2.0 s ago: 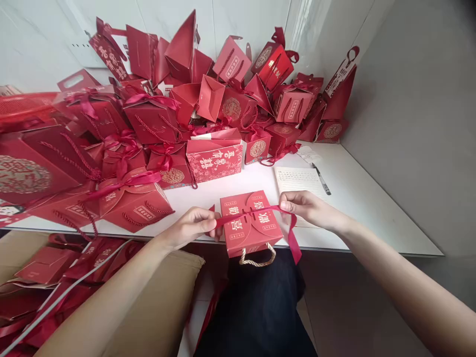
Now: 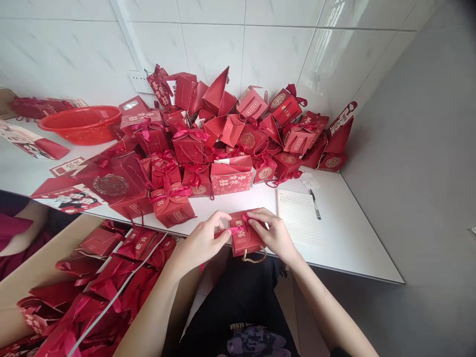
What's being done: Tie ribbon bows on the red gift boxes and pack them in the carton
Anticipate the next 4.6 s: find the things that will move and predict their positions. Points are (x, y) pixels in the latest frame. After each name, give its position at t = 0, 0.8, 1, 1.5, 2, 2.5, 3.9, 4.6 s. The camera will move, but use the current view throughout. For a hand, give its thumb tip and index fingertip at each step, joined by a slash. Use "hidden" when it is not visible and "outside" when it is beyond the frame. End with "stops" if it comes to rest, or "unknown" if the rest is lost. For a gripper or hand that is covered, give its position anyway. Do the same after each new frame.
left hand: (231, 230)/(232, 227) (233, 223)/(239, 226) (241, 224)/(246, 227) (249, 209)/(251, 209) (244, 212)/(244, 212) (240, 225)/(242, 224) (244, 213)/(243, 217) (248, 214)/(244, 218)
right hand: (249, 220)/(241, 218) (248, 220)/(246, 219) (247, 222)/(246, 218) (247, 223)/(249, 211) (247, 222)/(250, 214) (248, 221)/(248, 215) (253, 217)/(254, 219) (256, 218)/(251, 220)

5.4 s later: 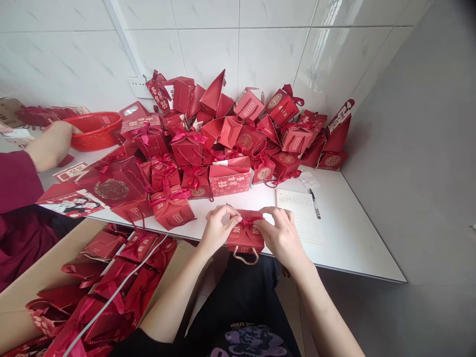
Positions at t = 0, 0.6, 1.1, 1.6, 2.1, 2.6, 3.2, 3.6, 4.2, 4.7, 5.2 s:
red satin ribbon: (246, 223) (245, 225) (244, 225) (244, 225) (246, 225) (246, 226) (249, 224) (250, 222) (254, 223) (241, 214) (241, 218)
left hand: (240, 215)/(236, 220) (233, 227)/(230, 234) (235, 225)/(229, 235) (231, 225)/(227, 234) (230, 226)/(228, 233) (230, 224)/(228, 223) (247, 227)/(247, 230) (246, 227)/(247, 230) (254, 227)/(248, 229) (235, 217)/(243, 214) (235, 212)/(240, 212)
right hand: (260, 222)/(255, 224) (264, 230)/(264, 237) (250, 226)/(257, 236) (259, 227)/(264, 234) (264, 226)/(269, 234) (272, 209)/(276, 212) (234, 209)/(239, 212) (253, 196)/(255, 201) (265, 201)/(267, 209) (260, 228)/(262, 236) (270, 206)/(261, 224)

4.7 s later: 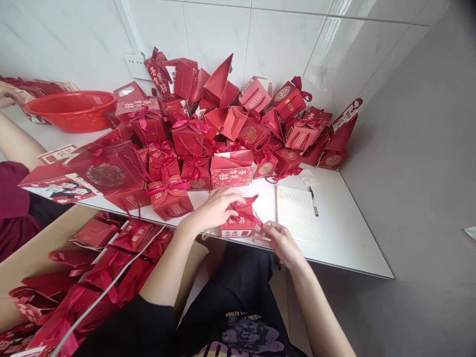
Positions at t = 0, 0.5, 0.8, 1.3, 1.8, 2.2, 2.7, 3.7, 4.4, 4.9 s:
small red gift box with gold rope handle: (239, 217) (238, 218) (238, 215) (246, 221) (249, 222) (248, 222) (246, 223) stops
red satin ribbon: (242, 208) (242, 212) (239, 212) (246, 217) (249, 217) (249, 217) (246, 216) stops
left hand: (236, 211)/(245, 208) (237, 206)/(241, 206) (238, 210)/(241, 211) (245, 215)/(243, 215) (248, 217)/(249, 219) (249, 218)/(248, 218) (233, 218)/(237, 210) (232, 217)/(233, 219) (236, 219)/(235, 223) (236, 219)/(235, 221)
right hand: (261, 223)/(263, 231) (273, 201)/(261, 218) (253, 217)/(255, 229) (256, 242)/(259, 253) (263, 244)/(271, 256) (265, 245)/(270, 258) (278, 221)/(280, 230) (244, 217)/(241, 217) (248, 214)/(247, 221) (247, 214)/(245, 219)

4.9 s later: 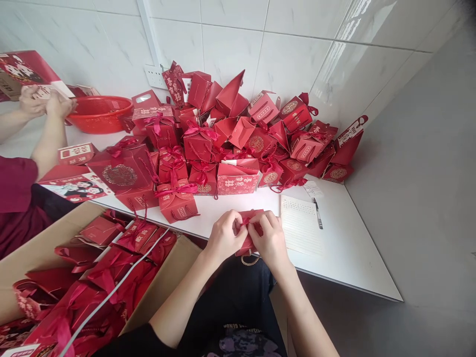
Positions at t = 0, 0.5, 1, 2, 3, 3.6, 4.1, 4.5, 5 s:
red satin ribbon: (248, 224) (253, 224) (255, 225) (255, 224) (253, 225) (254, 222) (259, 225) stops
left hand: (241, 226)/(240, 228) (243, 220)/(242, 220) (242, 218)/(244, 219) (252, 223)/(245, 222) (241, 219)/(238, 229) (246, 218)/(240, 228) (251, 219)/(258, 219) (254, 224)/(257, 226) (255, 223)/(257, 227)
right hand: (253, 221)/(250, 226) (236, 254)/(237, 245) (255, 258)/(244, 256) (263, 215)/(274, 229) (272, 221)/(276, 230) (247, 255)/(247, 239) (252, 252)/(246, 251) (252, 262)/(248, 263) (278, 241)/(281, 260)

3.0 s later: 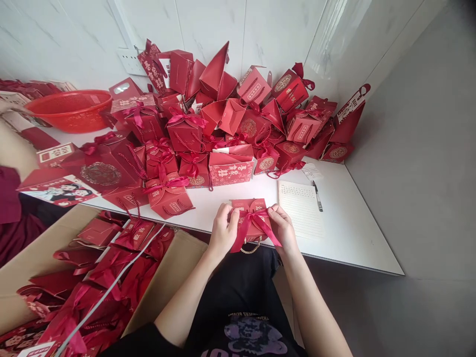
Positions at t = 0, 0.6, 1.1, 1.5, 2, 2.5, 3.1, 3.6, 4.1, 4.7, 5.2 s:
left hand: (236, 209)/(233, 220) (241, 208)/(235, 219) (246, 209)/(253, 208) (250, 213)/(253, 215) stops
right hand: (268, 209)/(273, 217) (243, 246)/(242, 230) (249, 242)/(243, 241) (250, 252)/(245, 253) (276, 229)/(280, 247) (268, 241)/(274, 254) (249, 256)/(248, 273) (235, 242)/(233, 260) (268, 249)/(259, 258) (268, 244)/(269, 259) (266, 246)/(265, 258)

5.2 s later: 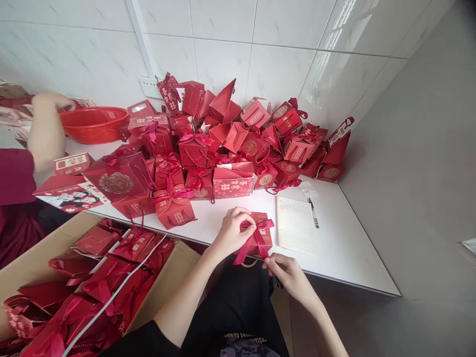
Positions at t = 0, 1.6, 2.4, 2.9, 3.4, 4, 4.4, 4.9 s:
small red gift box with gold rope handle: (254, 233) (253, 239) (252, 245) (252, 235) (253, 245) (233, 238) (234, 234) (235, 235)
red satin ribbon: (256, 228) (256, 231) (256, 231) (256, 231) (256, 231) (256, 231) (236, 224) (240, 224)
left hand: (253, 225)/(255, 227) (240, 218)/(236, 231) (238, 221)/(236, 233) (237, 223)/(235, 233) (240, 224)/(236, 235) (207, 214)/(207, 227) (224, 221)/(215, 230) (236, 228)/(236, 227)
right hand: (265, 259)/(264, 272) (271, 224)/(273, 234) unknown

